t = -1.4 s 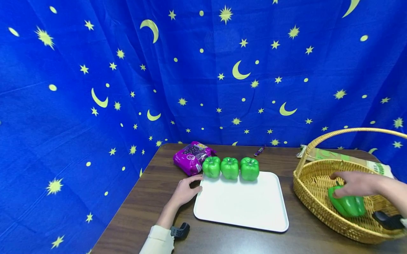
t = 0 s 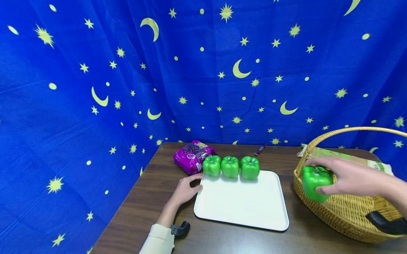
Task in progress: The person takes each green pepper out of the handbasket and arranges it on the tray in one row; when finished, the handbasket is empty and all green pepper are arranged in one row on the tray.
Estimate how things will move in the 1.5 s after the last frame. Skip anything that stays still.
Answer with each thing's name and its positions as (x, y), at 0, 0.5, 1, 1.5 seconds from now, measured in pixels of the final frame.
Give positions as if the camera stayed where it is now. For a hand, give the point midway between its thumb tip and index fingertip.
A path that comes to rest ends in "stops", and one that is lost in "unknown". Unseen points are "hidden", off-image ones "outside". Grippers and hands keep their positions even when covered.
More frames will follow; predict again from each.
green bell pepper: (317, 183) (296, 177) (277, 171) hidden
right hand: (308, 179) (288, 174) (273, 169) unknown

